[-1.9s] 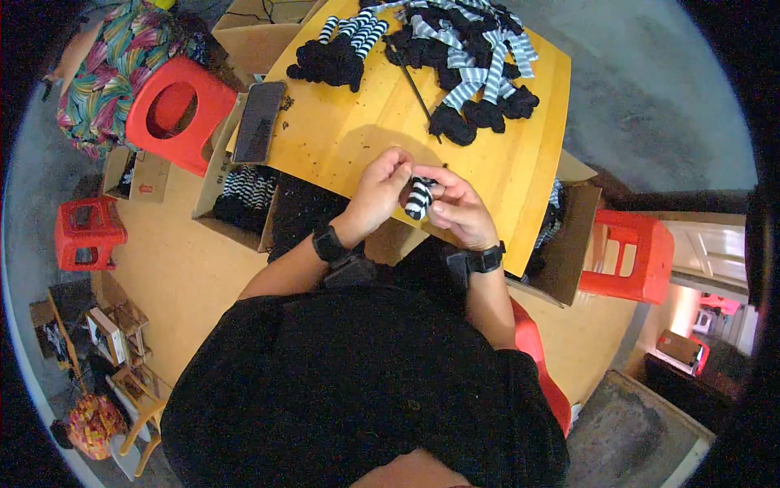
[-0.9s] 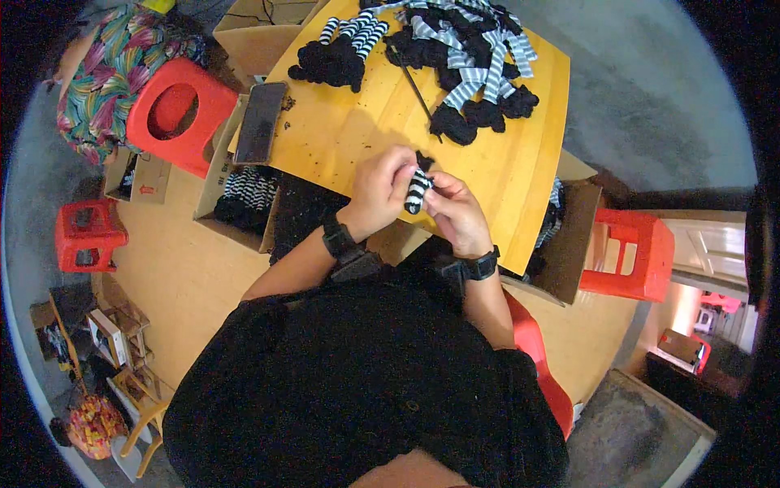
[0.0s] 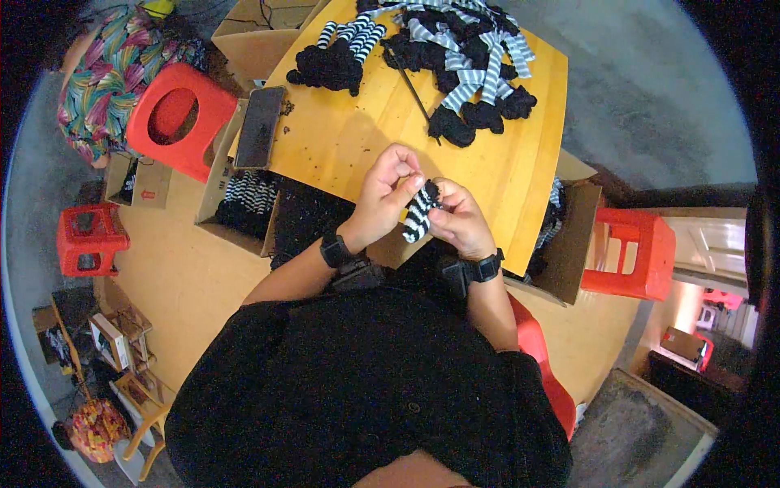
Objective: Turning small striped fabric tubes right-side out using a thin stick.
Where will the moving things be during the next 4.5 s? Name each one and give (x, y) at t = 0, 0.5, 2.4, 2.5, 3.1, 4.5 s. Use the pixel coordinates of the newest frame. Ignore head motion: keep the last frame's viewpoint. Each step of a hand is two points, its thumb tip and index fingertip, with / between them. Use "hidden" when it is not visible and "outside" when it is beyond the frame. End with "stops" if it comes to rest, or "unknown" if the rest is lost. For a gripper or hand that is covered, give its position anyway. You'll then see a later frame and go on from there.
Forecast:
black-and-white striped fabric tube with black end: (420, 210) (417, 203) (402, 154) (403, 153) (396, 155) (320, 127)
thin dark stick: (412, 90) (412, 90) (412, 90) (412, 90) (412, 90) (403, 61)
left hand: (421, 176)/(417, 165) (419, 168)/(416, 159) (370, 132)/(380, 116) (383, 145)/(389, 119) (387, 138)/(394, 114) (309, 99)/(325, 96)
right hand: (429, 211)/(437, 205) (435, 204)/(447, 202) (392, 196)/(401, 176) (397, 189)/(409, 172) (395, 187)/(409, 191) (435, 103)/(429, 105)

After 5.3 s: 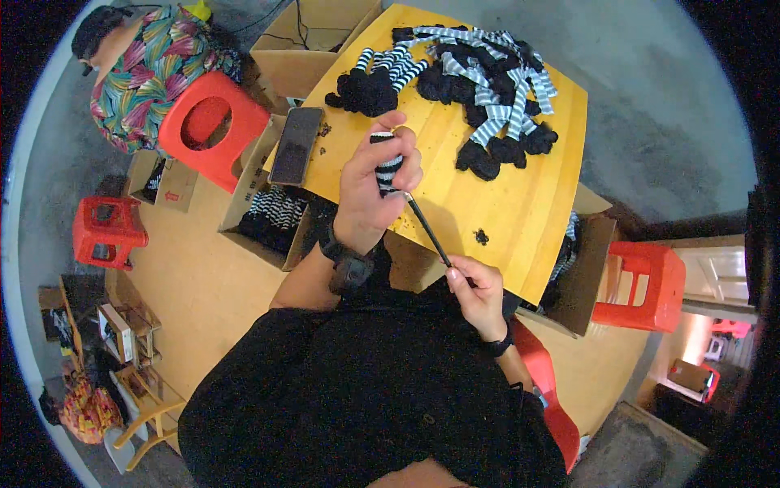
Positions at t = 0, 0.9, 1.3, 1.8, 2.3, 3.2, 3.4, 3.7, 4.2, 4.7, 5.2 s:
black-and-white striped fabric tube with black end: (386, 163) (427, 157) (386, 138) (416, 162) (387, 158) (407, 148) (401, 175) (401, 184) (418, 210) (411, 191) (420, 204)
thin dark stick: (428, 231) (451, 237) (428, 211) (444, 230) (425, 221) (436, 234) (435, 231) (434, 227) (445, 250) (454, 235) (519, 179)
left hand: (392, 141)/(400, 120) (463, 183)/(482, 178) (371, 118)/(399, 156) (439, 171)/(444, 208) (374, 119)/(395, 144) (411, 149)/(419, 192) (376, 132)/(406, 165) (381, 133)/(390, 148) (419, 170)/(422, 181) (414, 150)/(424, 159) (448, 190)/(429, 182)
right hand: (449, 270)/(444, 259) (453, 245)/(449, 232) (446, 250)/(445, 239) (448, 246)/(438, 238) (447, 257)/(442, 249) (441, 245)/(434, 235) (446, 248)/(437, 240) (450, 257)/(441, 250) (448, 256)/(439, 248) (461, 247)/(460, 236) (499, 232)/(498, 225)

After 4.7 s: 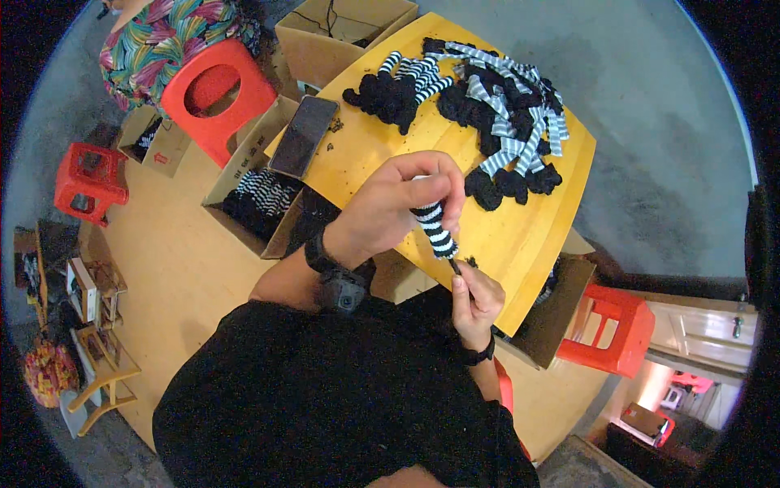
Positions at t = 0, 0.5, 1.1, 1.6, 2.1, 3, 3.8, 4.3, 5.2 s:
black-and-white striped fabric tube with black end: (433, 223) (436, 236) (452, 247) (465, 229) (484, 231) (453, 222) (431, 167) (438, 174) (440, 189)
thin dark stick: (453, 265) (523, 220) (494, 179) (534, 203) (532, 208) (524, 184) (455, 247) (456, 249) (457, 254)
left hand: (448, 184)/(450, 192) (465, 226)/(451, 217) (455, 235)/(465, 225) (459, 247)/(473, 213) (452, 238)/(458, 220) (456, 236)/(478, 201) (409, 143)/(431, 120) (424, 155)/(443, 138) (440, 177)/(454, 155)
right hand: (456, 275)/(457, 265) (493, 266)/(492, 258) (464, 248)/(466, 242) (480, 240)/(477, 238) (469, 250)/(472, 249) (477, 236)/(470, 232) (478, 294)/(458, 297) (477, 286)/(459, 292) (473, 283)/(457, 287)

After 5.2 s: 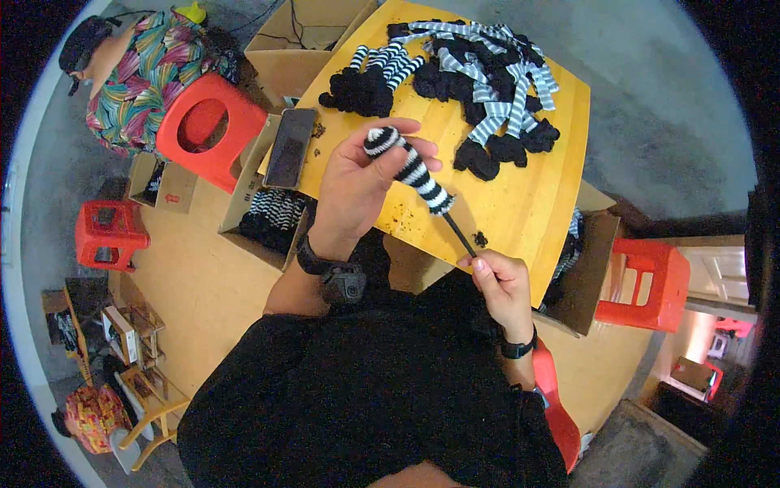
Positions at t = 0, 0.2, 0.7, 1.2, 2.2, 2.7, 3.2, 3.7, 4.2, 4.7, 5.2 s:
black-and-white striped fabric tube with black end: (411, 167) (415, 172) (419, 186) (427, 197) (428, 194) (440, 209) (467, 193) (425, 181) (429, 185) (460, 196) (454, 193)
thin dark stick: (456, 231) (455, 235) (461, 242) (463, 257) hidden hidden hidden hidden hidden hidden hidden
left hand: (405, 155)/(418, 130) (405, 158)/(419, 133) (418, 175)/(424, 145) (425, 194)/(447, 182) (394, 159)/(435, 150) (415, 197)/(455, 187) (460, 217)/(474, 226) (424, 165)/(446, 174) (399, 152)/(443, 151) (456, 195)/(463, 198) (467, 207)/(471, 223)
right hand: (477, 258)/(463, 265) (470, 259)/(460, 266) (469, 261)/(459, 269) (465, 264)/(454, 273) (464, 259)/(448, 277) (452, 266)/(436, 278) (455, 245)/(456, 216) (452, 258)/(438, 269) (453, 259)/(439, 265) (457, 257)/(442, 265) (446, 248)/(434, 250)

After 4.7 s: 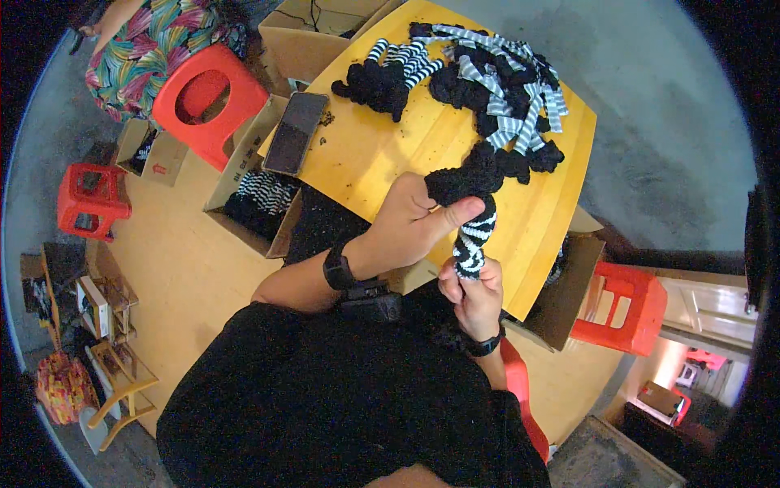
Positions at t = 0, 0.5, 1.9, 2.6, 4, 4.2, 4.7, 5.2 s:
black-and-white striped fabric tube with black end: (473, 207) (468, 204) (479, 229) (479, 221) (456, 207) (445, 201) (438, 192) (458, 203)
left hand: (473, 208)/(478, 211) (482, 221)/(482, 237) (467, 246)/(461, 232) (471, 227)/(466, 223) (460, 197)/(428, 205) (429, 166)/(411, 182) (415, 162)/(448, 145) (459, 204)/(466, 180)
right hand: (460, 267)/(443, 272) (451, 256)/(438, 257) (475, 285)/(453, 293) (468, 261)/(454, 266) (452, 250)/(446, 251) (449, 248)/(440, 249) (458, 258)/(458, 257) (455, 259)/(444, 255)

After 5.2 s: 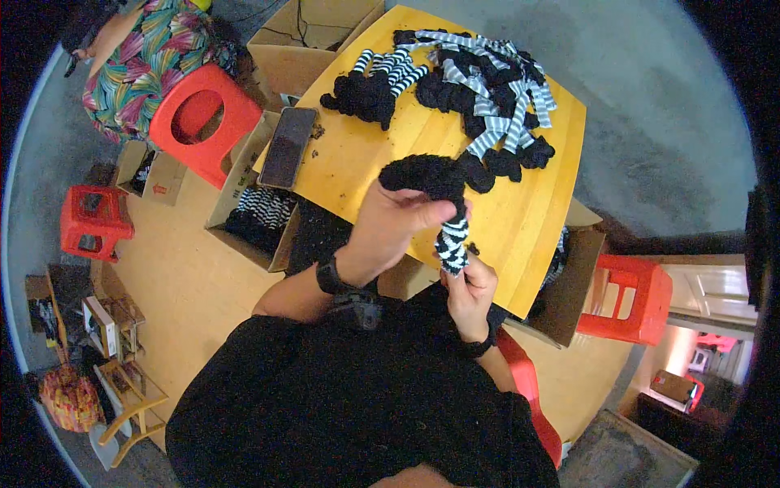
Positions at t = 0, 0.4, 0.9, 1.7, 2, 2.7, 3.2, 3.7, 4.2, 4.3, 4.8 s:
black-and-white striped fabric tube with black end: (447, 205) (430, 202) (453, 205) (441, 197) (411, 161) (427, 190) (424, 151) (375, 66) (381, 72) stops
thin dark stick: hidden hidden hidden hidden (467, 245) (477, 203) (468, 107) (407, 15) (404, 43) (424, 32) hidden
left hand: (446, 205)/(452, 182) (425, 196)/(439, 167) (443, 201)/(445, 194) (458, 212)/(473, 224) (396, 140)/(403, 132) (390, 169)/(404, 165) (396, 184)/(405, 161) (359, 85)/(345, 67) (362, 106)/(370, 79) (357, 98)/(359, 68) (424, 168)/(430, 152)
right hand: (450, 260)/(439, 257) (443, 263)/(428, 263) (449, 260)/(435, 260) (444, 257)/(435, 244) (475, 257)/(458, 267) (470, 185)/(473, 180) (449, 112)/(457, 118) (394, 38)/(401, 42) (393, 65)/(411, 61) (412, 65)/(430, 63) (515, 146)/(524, 148)

